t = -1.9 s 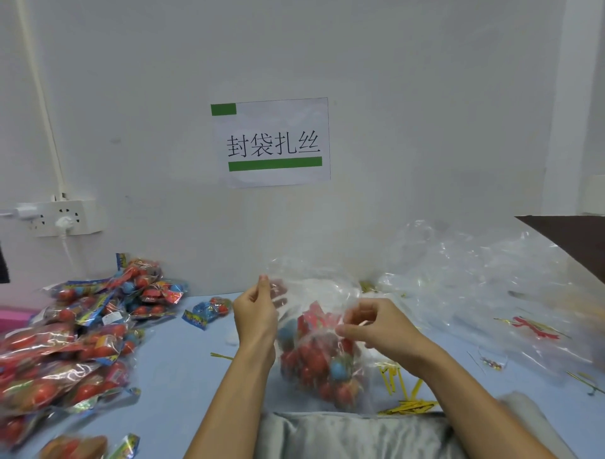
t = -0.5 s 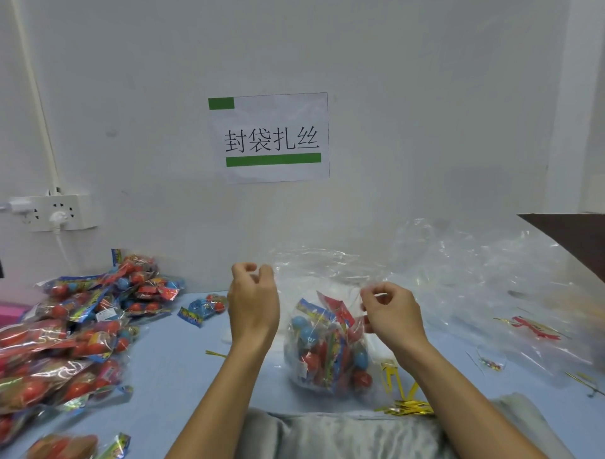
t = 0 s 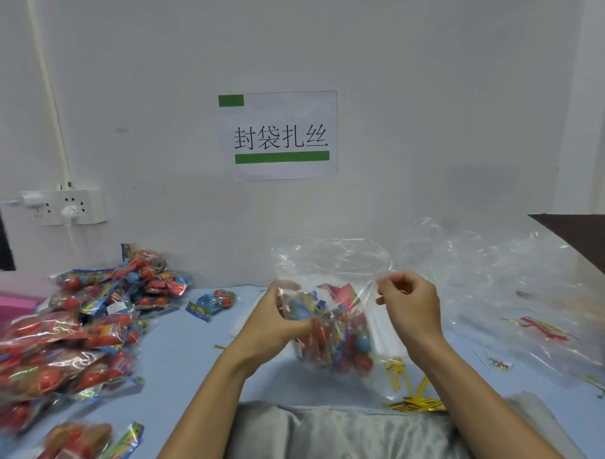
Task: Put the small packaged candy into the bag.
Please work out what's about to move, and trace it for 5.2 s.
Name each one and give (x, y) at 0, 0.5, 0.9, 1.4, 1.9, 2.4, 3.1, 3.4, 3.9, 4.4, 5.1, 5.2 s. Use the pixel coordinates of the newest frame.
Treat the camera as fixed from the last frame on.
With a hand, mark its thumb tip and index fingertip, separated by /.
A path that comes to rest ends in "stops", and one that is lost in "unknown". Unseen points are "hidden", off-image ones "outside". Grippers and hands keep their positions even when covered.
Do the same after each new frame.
clear plastic bag of packaged candy: (331, 320) (322, 335) (319, 337) (322, 350) (326, 358) (327, 353) (330, 353) (334, 358) (335, 361) (334, 354) stops
left hand: (318, 325)/(305, 293) (303, 261)/(271, 223) (305, 285)/(310, 291) (301, 280)/(299, 306) (309, 294)/(306, 315) (306, 289)/(306, 308) (306, 284)/(307, 304) (310, 284)/(311, 305) (310, 281)/(311, 298) (291, 294)/(302, 292) (283, 296)/(307, 287) (285, 293)/(306, 283)
right hand: (383, 282)/(379, 289) (393, 267)/(374, 244) (348, 257)/(321, 270) (333, 291)/(322, 310) (348, 321)/(342, 326) (339, 317)/(335, 328) (318, 293)/(328, 304) (331, 313)/(328, 315) (333, 317)/(339, 327) (313, 300)/(307, 286) (322, 310)/(304, 286) (318, 308)/(304, 283)

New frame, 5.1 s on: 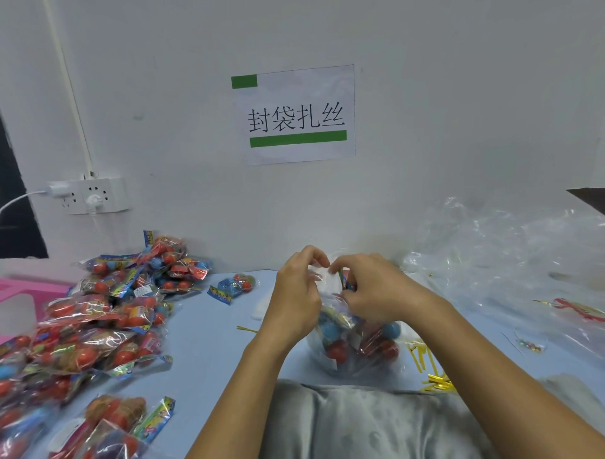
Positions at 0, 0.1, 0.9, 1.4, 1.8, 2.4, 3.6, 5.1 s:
clear plastic bag of packaged candy: (357, 333) (357, 333) (354, 322) (347, 318) (345, 310) (336, 303) (333, 306) (345, 310)
left hand: (304, 277)/(328, 267) (306, 274)/(327, 263) (283, 264)/(304, 255) (298, 255)/(294, 246) (302, 258)/(304, 254) (300, 245)/(306, 243) (325, 266)/(298, 246) (343, 334)/(326, 284)
right hand: (344, 291)/(325, 268) (339, 289)/(324, 264) (353, 237)/(338, 238) (373, 298)/(360, 261) (358, 255)/(373, 259) (370, 232)/(376, 235) (363, 292)/(352, 273) (343, 336)/(346, 310)

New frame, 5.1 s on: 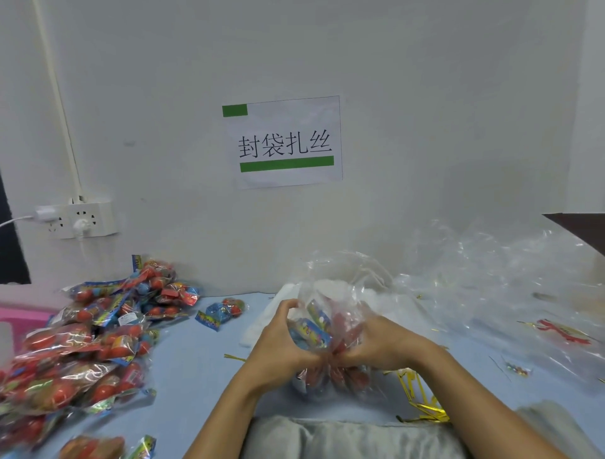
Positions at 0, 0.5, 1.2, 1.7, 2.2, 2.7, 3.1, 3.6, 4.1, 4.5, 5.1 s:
clear plastic bag of packaged candy: (333, 336) (325, 336) (320, 307) (326, 339) (338, 335) (343, 339) (331, 344) (348, 338) (360, 346) (360, 335) (336, 324)
left hand: (331, 362)/(314, 309) (324, 395)/(302, 312) (321, 358)/(305, 301) (315, 327)/(303, 292) (321, 300)/(299, 273) (318, 249)/(316, 254) (307, 235)/(317, 248) (377, 316)/(348, 272) (377, 342)/(361, 265) (364, 304)/(356, 281) (328, 283)/(333, 286)
right hand: (331, 364)/(334, 336) (328, 348)/(349, 315) (325, 321)/(343, 295) (349, 335)/(342, 290) (354, 290)/(351, 277) (343, 268)/(342, 273) (314, 307)/(323, 261) (332, 272)/(334, 268) (319, 271)/(326, 257) (325, 276)/(328, 235) (305, 327)/(311, 305)

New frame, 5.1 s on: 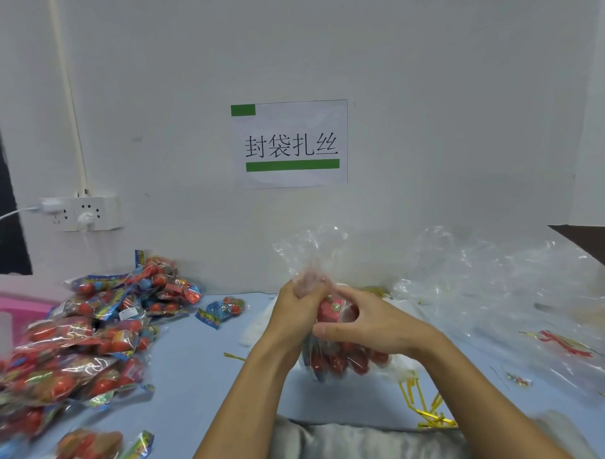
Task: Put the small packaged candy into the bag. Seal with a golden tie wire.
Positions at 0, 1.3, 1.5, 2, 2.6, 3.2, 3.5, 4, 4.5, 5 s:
clear plastic bag of packaged candy: (338, 326) (368, 368) (376, 364) (383, 326) (357, 293) (351, 312) (368, 298) (346, 328) (335, 374) (327, 364)
left hand: (331, 286)/(336, 288) (357, 306)/(373, 305) (364, 302)/(376, 314) (386, 295)/(364, 270) (366, 302)/(348, 274) (317, 272)/(340, 287) (385, 336)/(365, 271) (315, 284)/(332, 329) (349, 292)/(350, 307) (332, 281)/(330, 309)
right hand: (308, 329)/(314, 307) (345, 324)/(355, 330) (352, 318)/(357, 327) (395, 289)/(372, 280) (379, 280)/(368, 278) (369, 270)/(342, 273) (392, 281)/(378, 279) (354, 268)/(330, 286) (329, 326)/(320, 340) (321, 305)/(313, 322)

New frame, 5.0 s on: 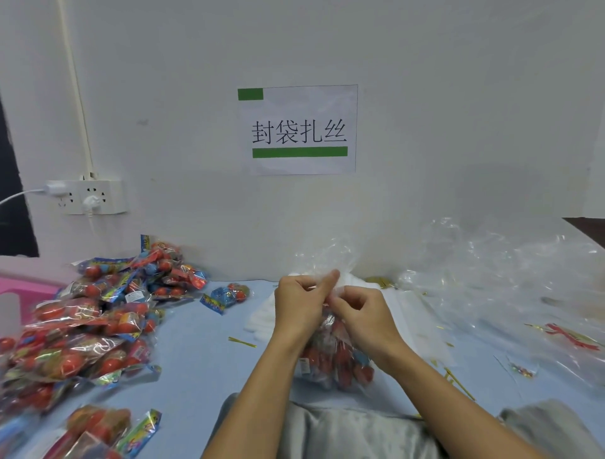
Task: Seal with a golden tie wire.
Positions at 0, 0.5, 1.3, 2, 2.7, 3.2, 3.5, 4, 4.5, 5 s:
clear plastic bag of packaged candy: (333, 350) (338, 348) (333, 335) (333, 337) (336, 340) (336, 339) (339, 340) (346, 340) stops
golden tie wire: (459, 383) (461, 384) (464, 384) (430, 336) (343, 297) (346, 307) (347, 306) (341, 297) (340, 294) (343, 293)
left hand: (340, 268)/(336, 296) (352, 285)/(352, 296) (334, 278)/(340, 286) (336, 276)/(339, 285) (340, 278)/(345, 283) (337, 276)/(340, 287) (339, 276)/(342, 284) (345, 272)/(345, 279) (351, 273)/(354, 277) (352, 277)/(360, 276)
right hand: (327, 292)/(319, 308) (334, 291)/(323, 299) (458, 376)/(477, 360) (427, 337)/(430, 344) (341, 299)/(345, 313) (357, 305)/(335, 303) (347, 305)/(337, 302) (337, 297)/(338, 299) (334, 292)/(336, 303) (341, 285)/(336, 299)

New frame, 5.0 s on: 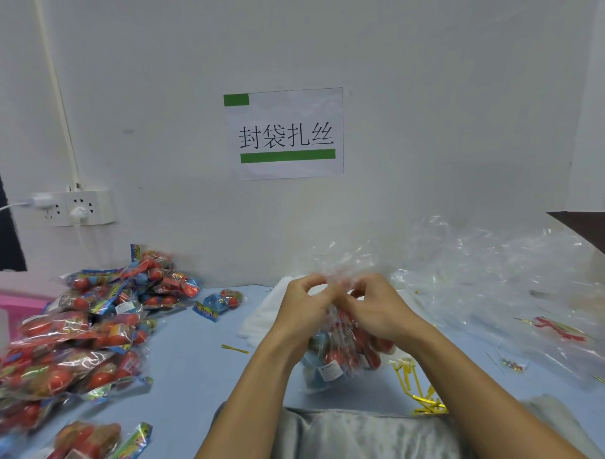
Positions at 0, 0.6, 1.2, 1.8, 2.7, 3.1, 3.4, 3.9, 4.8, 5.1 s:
golden tie wire: (331, 296) (335, 295) (339, 294) (337, 295) (332, 294) (336, 294) (334, 292) (331, 291) (334, 285) (341, 285)
left hand: (341, 279)/(349, 278) (341, 308)/(340, 309) (340, 293)/(342, 296) (327, 289)/(336, 296) (325, 289)/(329, 287) (327, 294)/(338, 289) (323, 290)/(333, 295) (326, 289)/(332, 296) (330, 283)/(332, 301) (341, 288)/(341, 291)
right hand: (331, 288)/(326, 302) (342, 288)/(340, 298) (342, 288)/(345, 306) (343, 298)/(357, 319) (339, 287)/(334, 295) (339, 285)/(335, 296) (337, 284)/(334, 294) (334, 287)/(330, 295) (336, 283)/(334, 289) (345, 278)/(341, 286)

